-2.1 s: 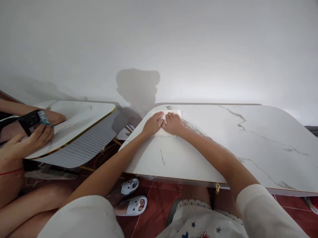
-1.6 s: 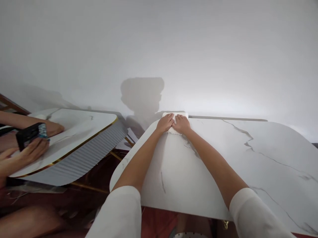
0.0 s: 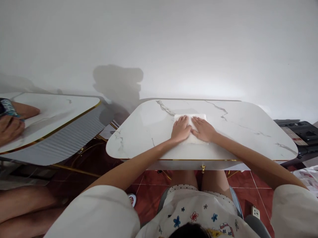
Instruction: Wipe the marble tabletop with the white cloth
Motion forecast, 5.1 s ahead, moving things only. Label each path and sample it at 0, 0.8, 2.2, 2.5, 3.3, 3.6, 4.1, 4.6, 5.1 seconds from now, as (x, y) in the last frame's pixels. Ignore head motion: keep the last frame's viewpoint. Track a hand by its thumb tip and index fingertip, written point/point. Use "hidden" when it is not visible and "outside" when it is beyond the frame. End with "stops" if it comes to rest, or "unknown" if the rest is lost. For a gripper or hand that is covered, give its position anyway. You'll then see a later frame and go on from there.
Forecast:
white cloth: (191, 128) (188, 103) (205, 136) (201, 116) (207, 104) (211, 115) (208, 144) (229, 137) (213, 114)
left hand: (188, 126)/(189, 117) (186, 101)/(188, 99) (202, 132)/(204, 123) (199, 114)/(202, 111) (207, 103)/(207, 99) (210, 112)/(210, 108) (208, 140)/(209, 129) (230, 133)/(228, 124) (213, 111)/(213, 106)
right hand: (191, 130)/(192, 118) (188, 102)/(188, 98) (207, 135)/(206, 125) (202, 116)/(201, 110) (209, 104)/(208, 99) (212, 115)/(211, 108) (211, 144)/(209, 132) (232, 136)/(229, 126) (215, 113)/(213, 107)

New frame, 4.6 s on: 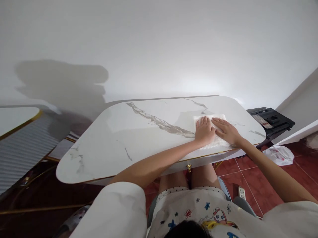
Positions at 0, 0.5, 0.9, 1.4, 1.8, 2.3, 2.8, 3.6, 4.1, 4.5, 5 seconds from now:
white cloth: (212, 131) (194, 110) (193, 101) (210, 109) (216, 130) (234, 125) (213, 105) (226, 104) (243, 125) (247, 116) (222, 101)
left hand: (212, 127)/(209, 118) (194, 107)/(193, 102) (193, 99)/(192, 95) (210, 106)/(209, 101) (217, 127)/(215, 118) (238, 123)/(232, 114) (214, 103)/(211, 98) (228, 102)/(225, 97) (246, 125)/(241, 115) (248, 114)/(245, 108) (224, 99)/(223, 95)
right hand: (214, 129)/(210, 120) (196, 109)/(194, 103) (195, 101)/(194, 96) (212, 108)/(210, 102) (219, 130)/(215, 120) (238, 124)/(233, 116) (215, 104)/(212, 99) (229, 104)/(226, 99) (247, 127)/(242, 118) (249, 116)/(246, 110) (226, 100)/(223, 96)

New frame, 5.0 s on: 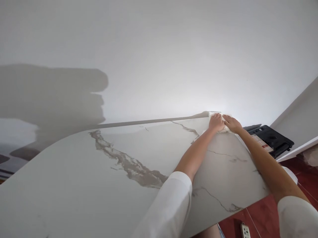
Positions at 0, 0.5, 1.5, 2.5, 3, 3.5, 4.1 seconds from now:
white cloth: (220, 122) (169, 126) (35, 174) (73, 164) (106, 132) (111, 146) outside
left hand: (222, 120)/(221, 115) (168, 125)/(169, 118) (17, 178)/(40, 155) (68, 161)/(77, 147) (102, 129)/(108, 121) (105, 144)/(113, 132) outside/(70, 204)
right hand: (223, 121)/(220, 116) (170, 126)/(170, 120) (13, 182)/(37, 161) (69, 167)/(77, 151) (102, 131)/(109, 124) (105, 149)/(116, 135) outside/(68, 214)

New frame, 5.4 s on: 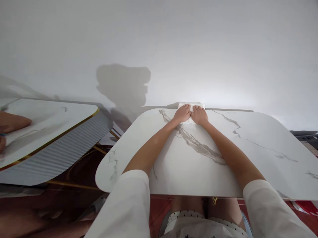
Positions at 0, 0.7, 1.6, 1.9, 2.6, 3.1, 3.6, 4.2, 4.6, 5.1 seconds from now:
white cloth: (191, 112) (180, 150) (196, 123) (196, 113) (211, 124) (205, 162) (223, 144) (211, 114) (227, 120) (222, 162)
left hand: (190, 111)/(191, 106) (178, 149)/(180, 136) (196, 122)/(195, 115) (195, 112)/(195, 106) (210, 123)/(210, 115) (204, 159)/(203, 143) (222, 142)/(219, 130) (212, 113)/(210, 107) (226, 119)/(225, 112) (222, 157)/(220, 142)
right hand: (192, 112)/(193, 106) (180, 150)/(183, 138) (200, 123)/(197, 117) (199, 112)/(197, 107) (212, 125)/(213, 117) (207, 162)/(207, 146) (226, 144)/(222, 132) (215, 114)/(213, 108) (229, 121)/(229, 114) (227, 161)/(225, 146)

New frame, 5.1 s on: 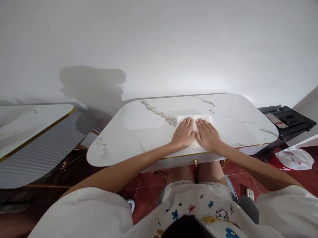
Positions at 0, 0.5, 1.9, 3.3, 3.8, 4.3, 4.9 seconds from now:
white cloth: (195, 134) (213, 125) (218, 108) (217, 101) (226, 98) (243, 117) (254, 111)
left hand: (194, 130)/(193, 119) (213, 123)/(210, 113) (217, 107)/(216, 101) (218, 99)/(216, 94) (228, 96)/(225, 91) (244, 115)/(241, 107) (256, 107)/(253, 102)
right hand: (197, 132)/(197, 121) (216, 124)/(213, 115) (220, 109)/(219, 102) (220, 100)/(218, 95) (230, 98)/(228, 93) (248, 117)/(244, 109) (258, 110)/(255, 104)

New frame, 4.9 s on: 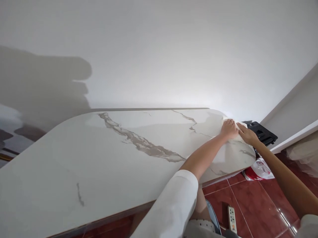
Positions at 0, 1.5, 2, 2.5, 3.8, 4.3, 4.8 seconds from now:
white cloth: (235, 130) (175, 164) (175, 169) (175, 167) (152, 151) (153, 142) (151, 142)
left hand: (237, 127)/(234, 121) (149, 135)/(153, 136) (146, 148)/(142, 153) (164, 156)/(155, 153) (133, 137)/(134, 130) (141, 130)/(139, 123) (139, 123)/(135, 126)
right hand: (238, 129)/(235, 123) (182, 131)/(186, 136) (214, 172)/(202, 150) unknown

